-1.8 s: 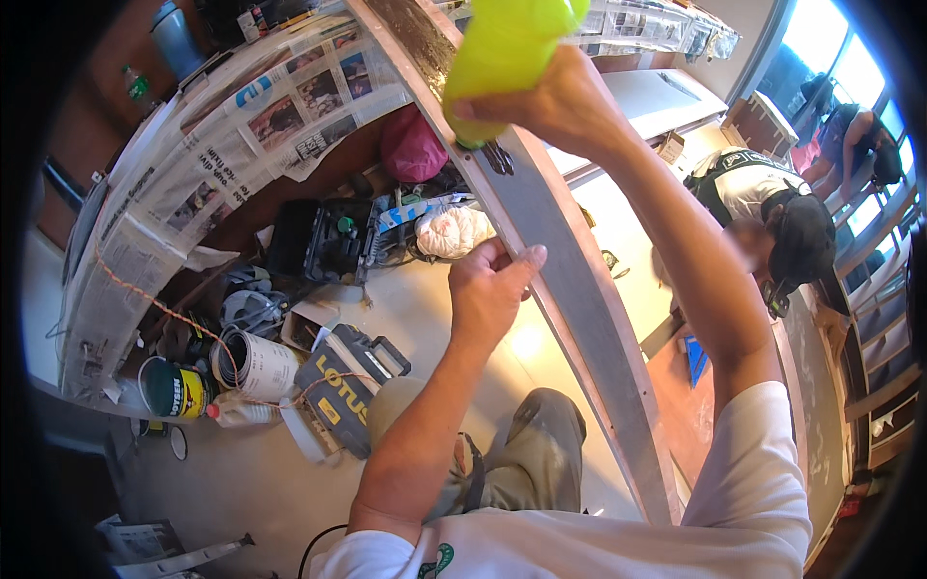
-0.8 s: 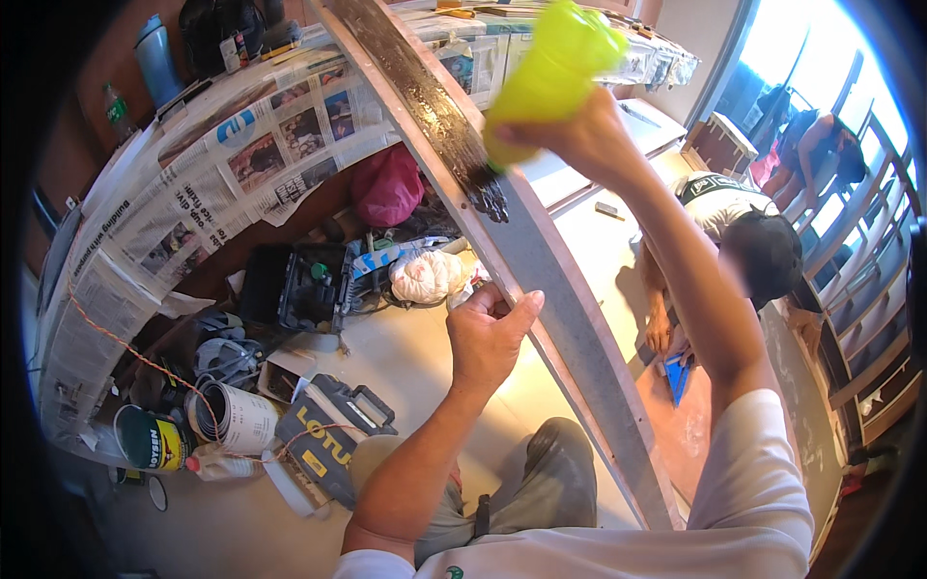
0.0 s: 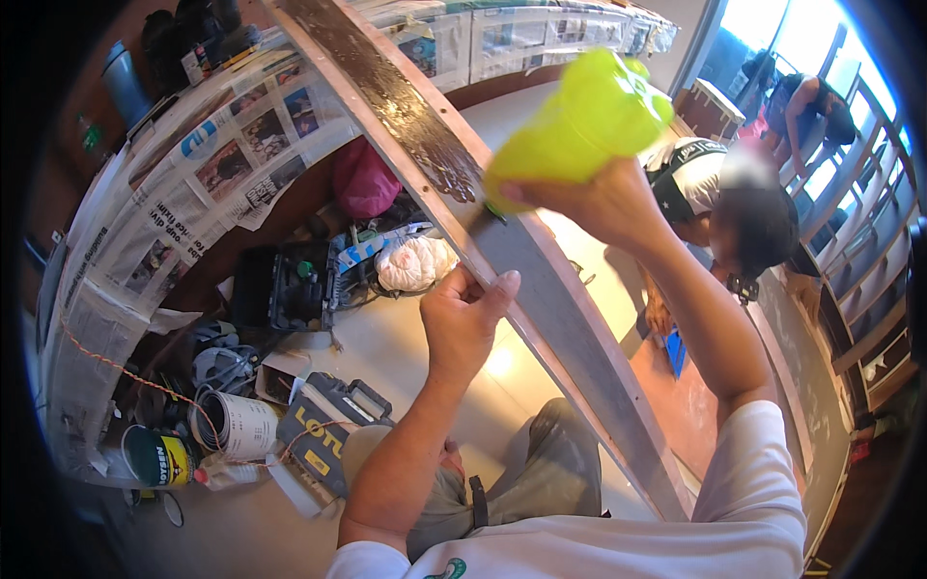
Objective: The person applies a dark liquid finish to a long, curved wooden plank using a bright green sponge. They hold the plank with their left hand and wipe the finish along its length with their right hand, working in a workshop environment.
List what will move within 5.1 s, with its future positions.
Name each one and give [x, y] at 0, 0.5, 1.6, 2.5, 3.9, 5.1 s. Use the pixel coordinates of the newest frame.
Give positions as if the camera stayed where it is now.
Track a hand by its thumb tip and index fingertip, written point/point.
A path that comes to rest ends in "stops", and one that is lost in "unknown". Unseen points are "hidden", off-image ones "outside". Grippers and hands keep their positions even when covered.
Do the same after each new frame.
bright green plastic bottle: [579, 127] [570, 104] [614, 213] [537, 106] [636, 271] [637, 229]
long wooden plank with dark center strip: [524, 272] [521, 264] [515, 260] [519, 256] [516, 273] [547, 299]
left hand: [513, 274]/[505, 284] [555, 335]/[538, 337] [552, 336]/[537, 326] [556, 332]/[547, 323] [582, 388]/[562, 385] [577, 382]/[568, 384]
right hand: [516, 181]/[525, 153] [513, 172]/[518, 142] [546, 261]/[539, 229] [484, 179]/[467, 169] [574, 307]/[568, 280] [579, 269]/[579, 242]

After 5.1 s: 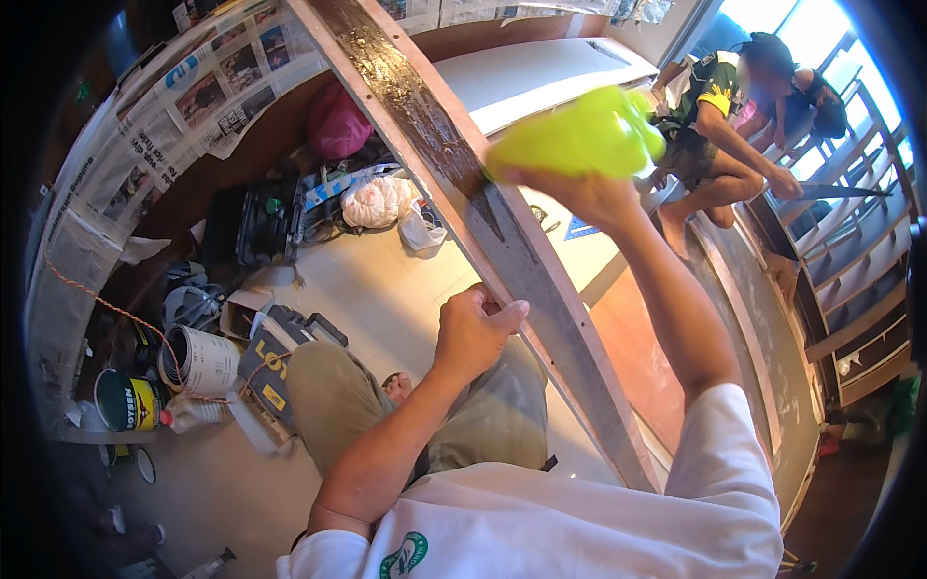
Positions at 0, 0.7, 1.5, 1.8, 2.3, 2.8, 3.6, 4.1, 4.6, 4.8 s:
bright green plastic bottle: [577, 142] [600, 205] [582, 166] [597, 240] [575, 197] [515, 110] [572, 179] [506, 97] [574, 194] [550, 182]
long wooden plank with dark center strip: [492, 220] [486, 218] [495, 221] [478, 217] [471, 203] [477, 209] [469, 199] [478, 216] [461, 199] [443, 188]
left hand: [521, 305]/[512, 310] [519, 308]/[509, 308] [520, 304]/[508, 305] [539, 330]/[522, 333] [543, 326]/[527, 329] [539, 327]/[527, 326] [545, 328]/[528, 330] [537, 325]/[525, 329] stops
right hand: [516, 178]/[516, 152] [539, 240]/[524, 217] [523, 217]/[513, 189] [532, 263]/[517, 226] [507, 227]/[494, 198] [466, 163]/[458, 139] [505, 216]/[497, 188] [455, 172]/[458, 131] [506, 242]/[499, 198] [491, 240]/[484, 189]

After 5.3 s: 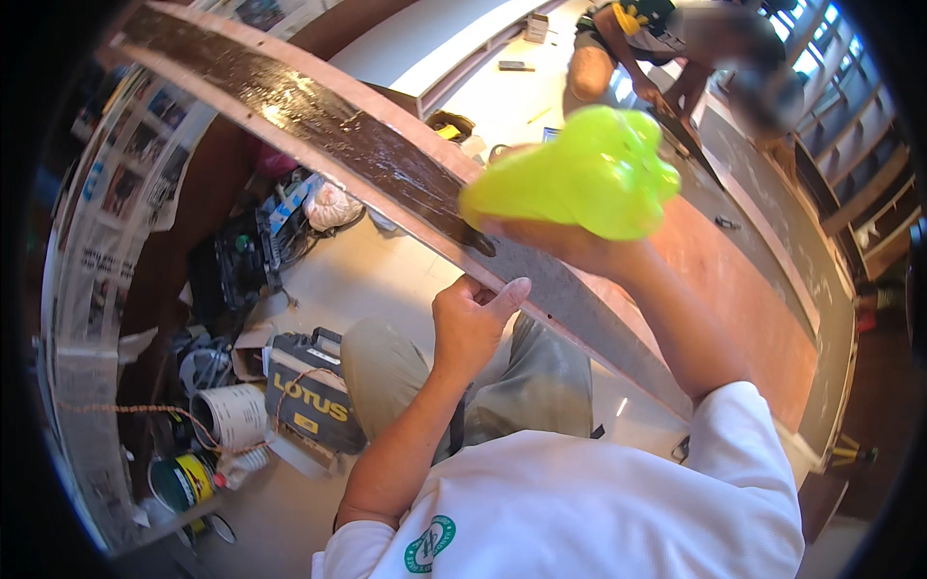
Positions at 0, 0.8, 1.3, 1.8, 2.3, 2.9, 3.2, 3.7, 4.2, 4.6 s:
bright green plastic bottle: [577, 181] [658, 261] [676, 310] [629, 274] [642, 256] [571, 225] [587, 228] [643, 311] [593, 273] [651, 320]
long wooden plank with dark center strip: [406, 174] [428, 183] [442, 194] [438, 190] [438, 188] [435, 185] [440, 188] [447, 194] stops
left hand: [523, 283]/[511, 283] [434, 237]/[442, 247] [431, 227]/[438, 238] [430, 220]/[434, 231] [431, 219]/[437, 232] [428, 220]/[435, 227] [430, 220]/[435, 224] [427, 219]/[433, 227] stops
right hand: [507, 233]/[504, 183] [574, 266]/[607, 238] [619, 304]/[638, 281] [533, 273]/[551, 241] [550, 263]/[570, 239] [492, 256]/[510, 218] [494, 259]/[513, 218] [558, 313]/[579, 272] [515, 279]/[535, 243] [578, 322]/[595, 288]

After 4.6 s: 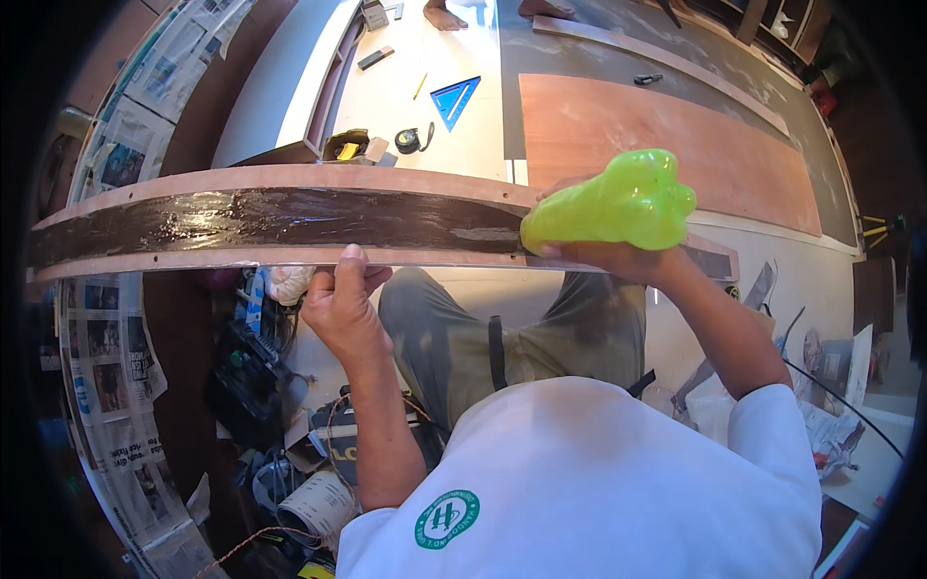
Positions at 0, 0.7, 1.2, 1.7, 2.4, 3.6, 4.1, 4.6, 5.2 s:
bright green plastic bottle: [611, 207] [588, 166] [630, 181] [673, 202] [558, 142] [617, 202] [684, 224] [648, 226] [592, 220]
left hand: [347, 250]/[356, 252] [344, 247]/[354, 247] [340, 250]/[349, 252] [342, 252]/[349, 251] [343, 247]/[354, 249] [343, 249]/[355, 252] [339, 252]/[348, 253] [327, 250]/[338, 251] [324, 251]/[334, 254]
right hand: [542, 250]/[539, 208] [534, 214]/[539, 172] [573, 219]/[582, 181] [624, 227]/[639, 195] [497, 189]/[504, 156] [543, 244]/[544, 214] [631, 242]/[648, 211] [577, 255]/[590, 222] [537, 257]/[549, 223]

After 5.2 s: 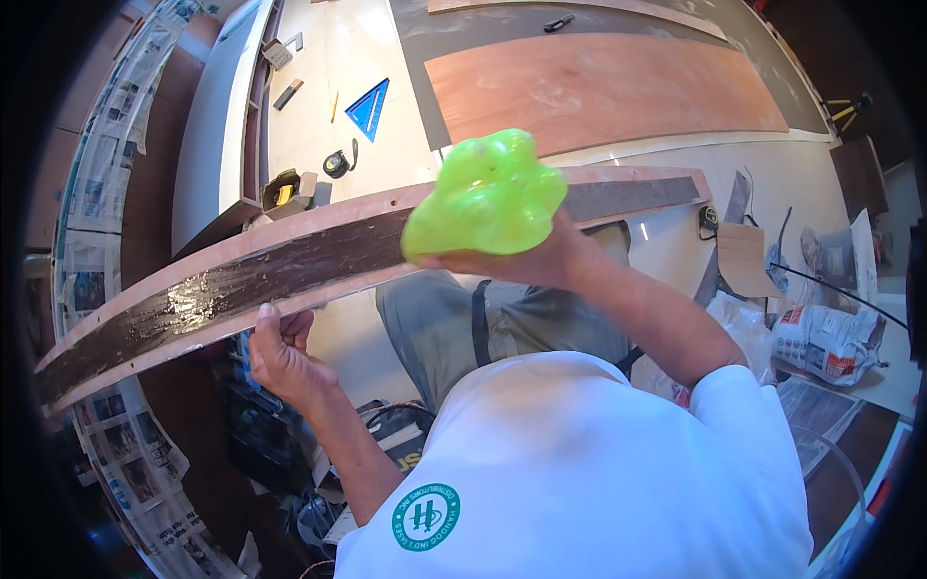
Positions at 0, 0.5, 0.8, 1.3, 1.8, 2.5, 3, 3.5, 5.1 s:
bright green plastic bottle: [487, 200] [543, 190] [639, 175] [631, 184] [552, 188] [576, 175] [600, 173] [585, 154] [628, 151]
right hand: [441, 257]/[440, 219] [503, 234]/[515, 185] [589, 201]/[602, 173] [580, 205]/[596, 183] [501, 220]/[515, 188] [525, 205]/[542, 174] [552, 203]/[565, 179] [536, 186]/[550, 165] [591, 168]/[604, 159]

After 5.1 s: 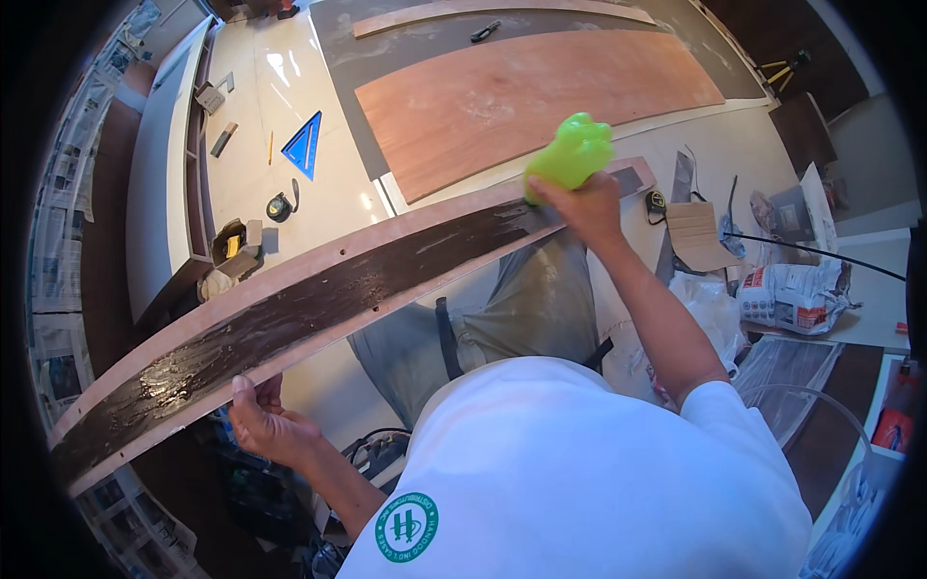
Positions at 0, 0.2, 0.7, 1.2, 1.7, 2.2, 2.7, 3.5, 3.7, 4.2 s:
bright green plastic bottle: [569, 156] [555, 169] [557, 162] [566, 157] [602, 166] [540, 186] [590, 178] [604, 179] [570, 197] [600, 175]
long wooden plank with dark center strip: [272, 323] [269, 324] [270, 329] [270, 328] [270, 326] [269, 330] [272, 326] [260, 337] [259, 335] [274, 324]
right hand: [534, 180]/[546, 167] [521, 187]/[530, 171] [533, 178]/[543, 166] [536, 177]/[548, 165] [555, 184]/[563, 174] [521, 201]/[529, 184] [555, 200]/[565, 189] [566, 198]/[575, 183] [541, 209]/[552, 188] [567, 192]/[576, 181]

